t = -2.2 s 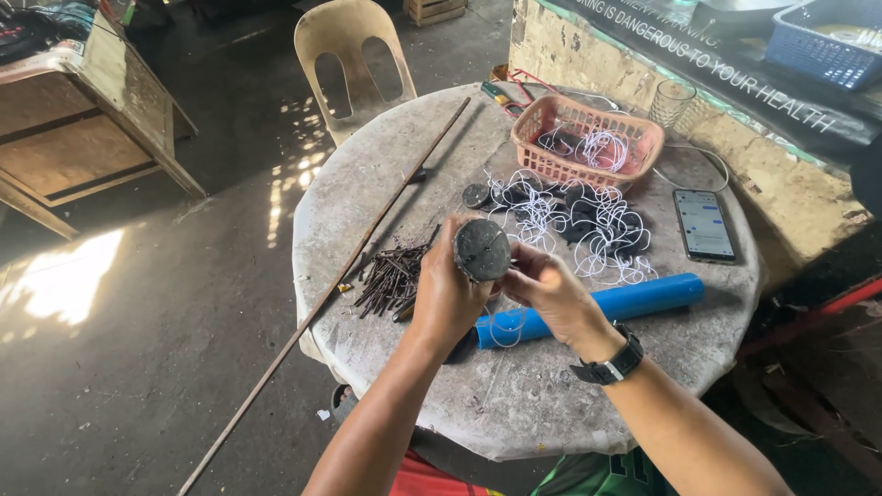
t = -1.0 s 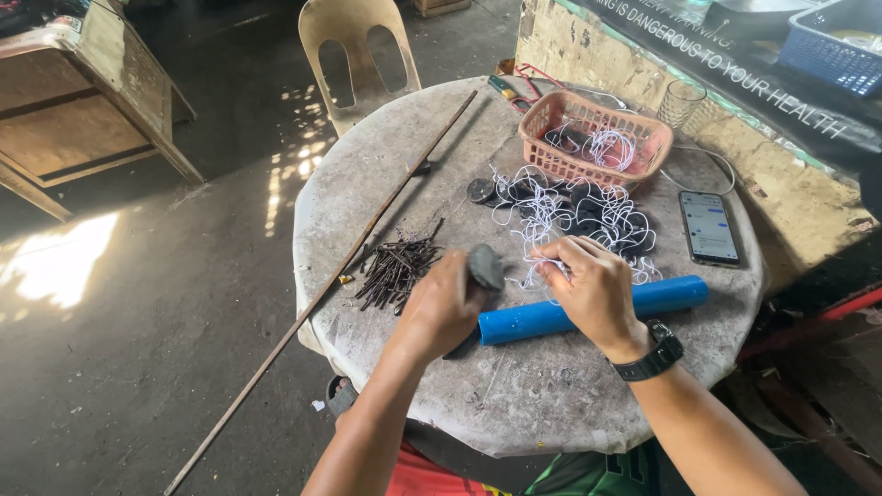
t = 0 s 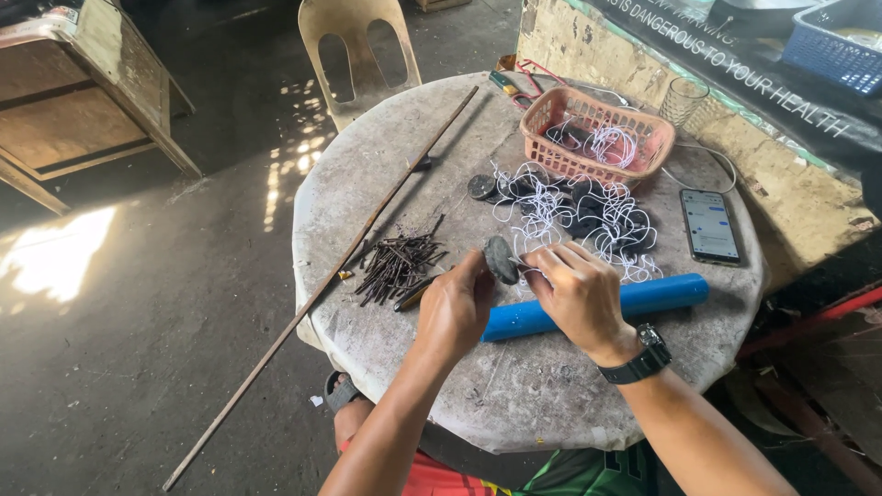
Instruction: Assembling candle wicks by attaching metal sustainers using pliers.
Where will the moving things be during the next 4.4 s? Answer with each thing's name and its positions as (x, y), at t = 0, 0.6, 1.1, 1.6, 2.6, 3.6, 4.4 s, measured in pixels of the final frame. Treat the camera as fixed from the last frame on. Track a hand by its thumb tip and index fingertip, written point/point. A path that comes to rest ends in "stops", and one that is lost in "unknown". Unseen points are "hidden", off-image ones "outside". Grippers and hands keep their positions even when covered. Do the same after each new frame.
black round disc: (502, 260) (501, 274) (511, 272) (509, 278) (511, 266) (522, 260) (522, 260)
white string loop: (528, 269) (519, 306) (514, 296) (520, 309) (523, 298) (535, 297) (537, 294)
small dark stick: hidden hidden hidden hidden (382, 273) (495, 265) (496, 261)
left hand: (488, 278)/(490, 279) (498, 286)/(491, 282) (493, 305)/(501, 282) (495, 300)/(495, 304) (400, 280)/(395, 285) (503, 274)/(498, 276) (516, 273)/(501, 260)
right hand: (530, 262)/(531, 268) (519, 290)/(511, 274) (518, 277)/(514, 267) (510, 282)/(505, 275) (518, 274)/(517, 280) (527, 259)/(529, 277) (529, 255)/(531, 279)

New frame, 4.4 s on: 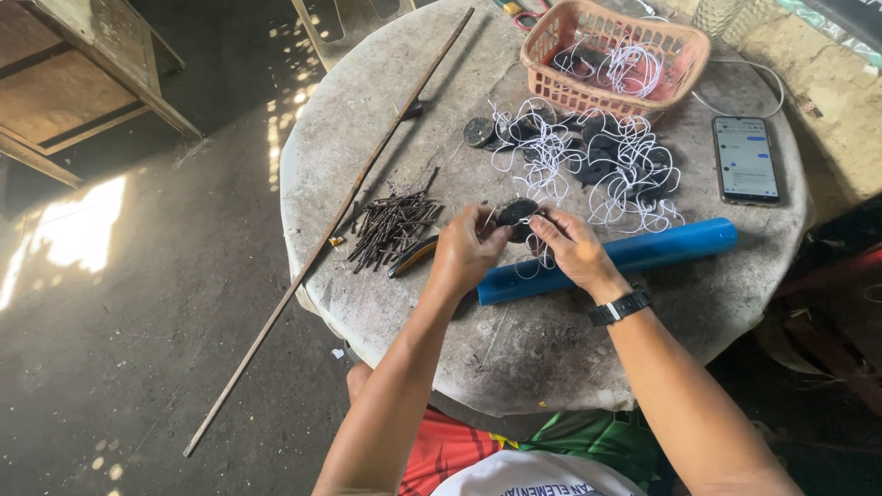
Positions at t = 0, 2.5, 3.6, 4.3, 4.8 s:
white string loop: (535, 256) outside hidden hidden hidden
black-handled needle tool: hidden (399, 344) (397, 352) (397, 329) (393, 311)
left hand: (512, 233)/(496, 218) (418, 289)/(429, 288) (406, 287)/(418, 284) (384, 281)/(399, 286) (385, 283)/(398, 262)
right hand: (525, 213)/(528, 239) outside (476, 144)/(459, 120) (482, 144)/(476, 129) (480, 135)/(478, 132)

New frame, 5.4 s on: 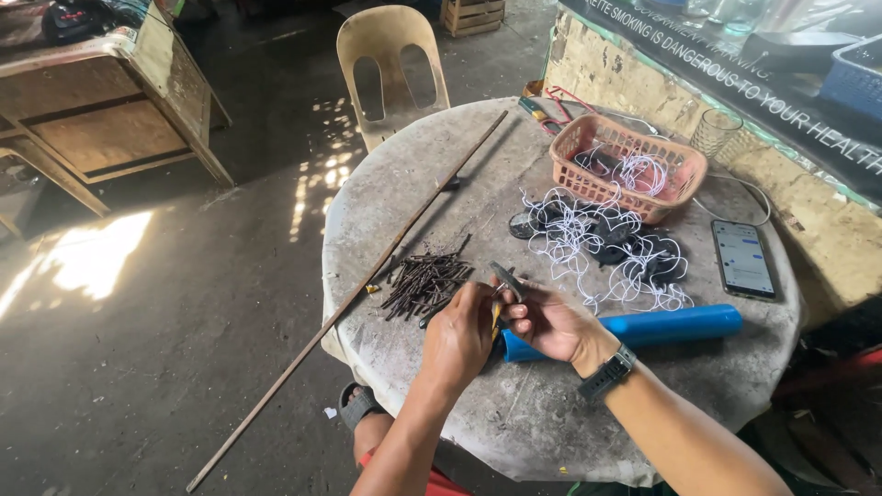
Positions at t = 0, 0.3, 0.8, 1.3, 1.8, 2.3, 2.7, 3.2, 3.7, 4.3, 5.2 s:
black round disc: (507, 281) (500, 295) (448, 319) (440, 321) (438, 316) (447, 319) (453, 231) (574, 224) (495, 244) (512, 253) (551, 286)
white string loop: hidden hidden hidden hidden hidden (574, 106) (592, 150) (677, 153) (669, 187) (666, 257) (595, 316)
black-handled needle tool: (488, 300) (486, 312) (439, 345) (435, 350) (434, 346) (439, 344) hidden hidden hidden hidden hidden
left hand: (489, 304)/(491, 296) (496, 308)/(493, 304) (445, 336)/(449, 338) (441, 339)/(439, 344) (439, 335)/(439, 339) (445, 335)/(448, 332) (485, 246)/(477, 234) (584, 245)/(585, 237) (507, 254)/(525, 253) (528, 268)/(531, 274) (534, 301)/(531, 302)
right hand: (516, 279)/(505, 281) (514, 289)/(500, 290) (550, 244)/(543, 238) (532, 194)/(536, 200) (518, 199)/(520, 204) (591, 45)/(581, 49) (613, 33)/(606, 39) outside/(846, 3) outside (646, 260)/(643, 234) (582, 285)/(576, 292)

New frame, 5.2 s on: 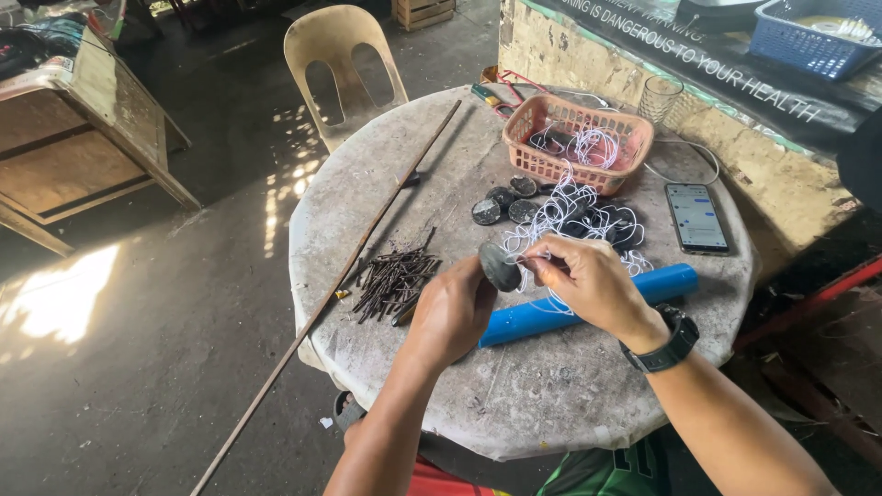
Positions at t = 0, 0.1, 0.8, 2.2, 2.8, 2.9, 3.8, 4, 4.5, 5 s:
black round disc: (499, 266) (491, 265) (497, 278) (499, 286) (499, 266) (503, 261) (505, 272) (507, 273) (512, 269) (514, 264)
white string loop: (549, 289) (540, 278) (557, 317) (526, 322) (512, 295) (517, 291) (519, 304) (520, 304) (533, 301) (533, 294)
small dark stick: hidden hidden hidden hidden hidden hidden (359, 265) (342, 267) (369, 263) (453, 244)
left hand: (491, 283)/(488, 284) (485, 284)/(485, 286) (486, 286)/(478, 301) (493, 294)/(493, 302) (479, 311)/(484, 305) (460, 309)/(459, 305) (371, 272)/(368, 275) (355, 270)/(353, 272) (378, 265)/(375, 267) (478, 253)/(477, 246)
right hand: (533, 262)/(528, 269) (536, 257)/(528, 265) (531, 286)/(539, 301) (524, 309)/(506, 279) (513, 270)/(514, 278) (512, 261)/(515, 281) (521, 278)/(516, 284) (523, 278)/(517, 284) (523, 271)/(518, 281) (518, 258)/(515, 274)

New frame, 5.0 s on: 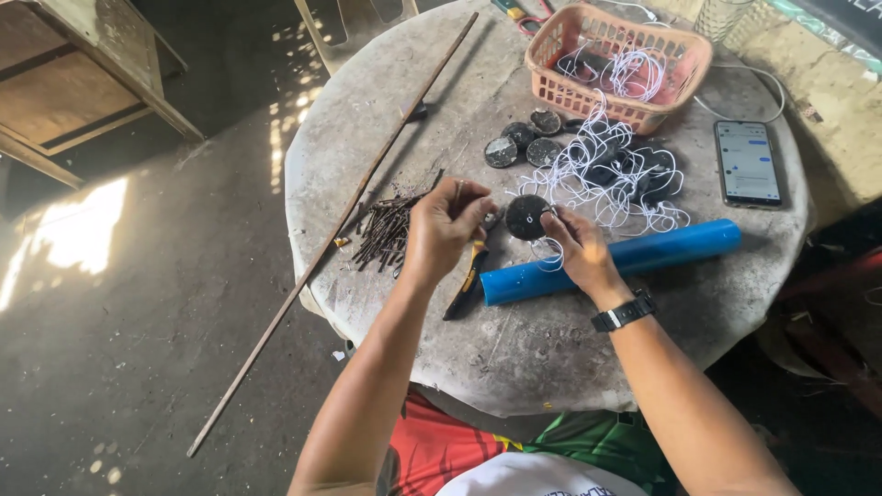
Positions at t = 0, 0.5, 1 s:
small dark stick: (459, 194) (484, 195) (503, 211)
left hand: (487, 205)/(487, 196) (509, 199)/(503, 198) (523, 220)/(505, 225)
right hand: (533, 211)/(529, 229) (532, 212)/(527, 232) (551, 214)/(542, 228)

